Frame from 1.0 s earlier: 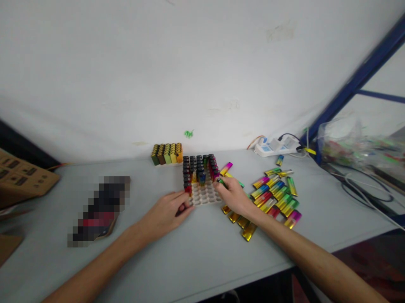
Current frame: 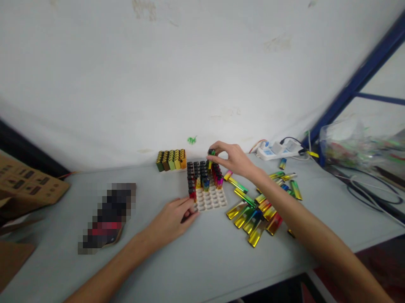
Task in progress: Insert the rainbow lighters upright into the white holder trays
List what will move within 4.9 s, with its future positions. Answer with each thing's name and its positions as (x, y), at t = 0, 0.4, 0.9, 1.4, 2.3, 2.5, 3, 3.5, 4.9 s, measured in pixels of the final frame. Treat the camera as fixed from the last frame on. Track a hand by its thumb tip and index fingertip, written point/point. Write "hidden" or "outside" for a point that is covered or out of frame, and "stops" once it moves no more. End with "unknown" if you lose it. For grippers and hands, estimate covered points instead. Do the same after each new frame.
blue-gold lighter: (282, 163) (282, 163) (282, 163) (282, 163) (282, 163) (282, 163) (277, 160) (272, 161) (231, 175)
right hand: (208, 159)/(209, 154) (208, 168)/(207, 164) (209, 170)/(209, 166) unknown

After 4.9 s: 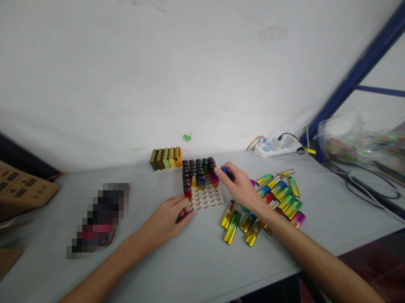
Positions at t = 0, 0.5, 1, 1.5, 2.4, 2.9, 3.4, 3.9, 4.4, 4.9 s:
blue-gold lighter: (227, 173) (207, 185) (203, 186) (203, 184) (203, 184) (203, 184) (203, 184) (203, 184) hidden hidden
red-gold lighter: (265, 201) (265, 201) (265, 201) (265, 201) (249, 180) (238, 165) (223, 170) (224, 186) (205, 188) (192, 193)
right hand: (217, 170)/(222, 179) (204, 189)/(205, 186) (201, 190)/(211, 187) (258, 171)/(258, 175) (262, 193)/(258, 189) (236, 165)/(234, 163) (220, 171)/(216, 172) (219, 177)/(229, 194) (207, 192)/(201, 187) (185, 200)/(192, 195)

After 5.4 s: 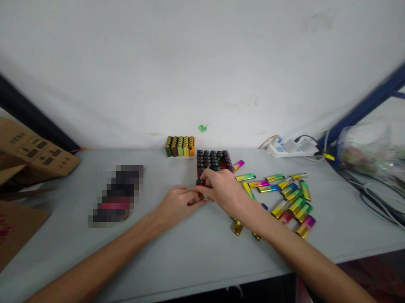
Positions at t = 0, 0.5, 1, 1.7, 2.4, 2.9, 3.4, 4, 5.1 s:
pink-gold lighter: (258, 183) (258, 183) (263, 181) (252, 159) (238, 168) (236, 177) (238, 170) (231, 175) (231, 174)
green-gold lighter: (246, 177) (246, 177) (246, 177) (246, 177) (246, 177) (246, 177) hidden hidden (253, 162)
right hand: (196, 188)/(203, 185) (198, 191)/(207, 190) (259, 183)/(255, 181) (247, 165)/(244, 158) (232, 170)/(231, 179) (224, 178)/(234, 189) (236, 173)/(235, 175) (230, 178)/(232, 179) (257, 164)/(252, 162)

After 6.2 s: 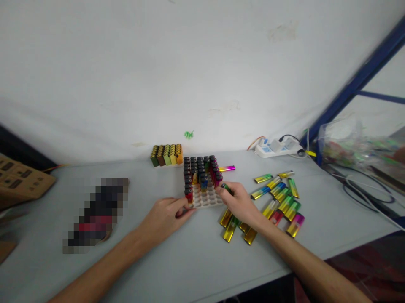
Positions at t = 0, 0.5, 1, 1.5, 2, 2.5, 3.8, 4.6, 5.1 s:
green-gold lighter: (227, 189) (221, 186) (229, 178) (211, 158) (211, 163) (210, 164) hidden hidden hidden
blue-gold lighter: (259, 193) (259, 193) hidden hidden hidden hidden (250, 172) (237, 173) (236, 177)
right hand: (216, 188)/(226, 198) (222, 177)/(213, 187) (227, 172)/(223, 174) (212, 156)/(211, 151) (208, 166)/(207, 163) (208, 167)/(206, 164) (253, 178)/(250, 171) (233, 160)/(234, 182) (223, 173)/(234, 186)

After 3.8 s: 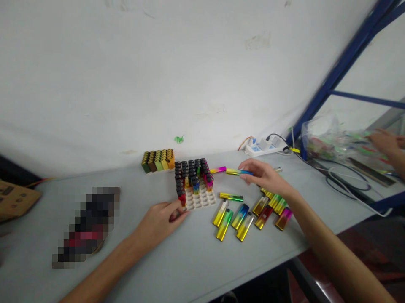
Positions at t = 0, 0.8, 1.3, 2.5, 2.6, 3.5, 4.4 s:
blue-gold lighter: (239, 173) (226, 175) (225, 178) (200, 189) stops
green-gold lighter: (254, 177) (254, 177) (254, 177) (254, 177) (254, 177) (254, 178) (223, 175)
right hand: (242, 178)/(240, 171) (222, 162)/(225, 183) (214, 175)/(226, 187) (198, 192)/(201, 191) (198, 193)/(202, 193) (255, 176)/(250, 172) (222, 167)/(218, 180)

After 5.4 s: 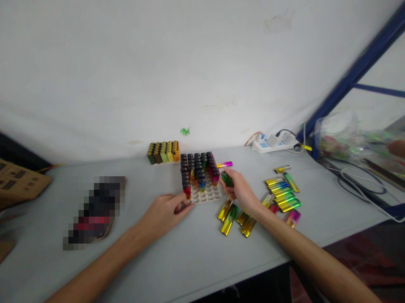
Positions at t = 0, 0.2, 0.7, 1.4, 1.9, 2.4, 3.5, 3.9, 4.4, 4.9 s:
green-gold lighter: (227, 179) (227, 172) (207, 157) (208, 163) (208, 170) (209, 164) (208, 166) stops
right hand: (224, 168)/(223, 186) (226, 162)/(217, 171) (204, 155)/(206, 153) (203, 165)/(204, 163) (205, 165)/(208, 165) (205, 167)/(207, 168) (214, 165)/(209, 167) (267, 174)/(260, 172) (290, 187)/(285, 183) (289, 200)/(286, 195)

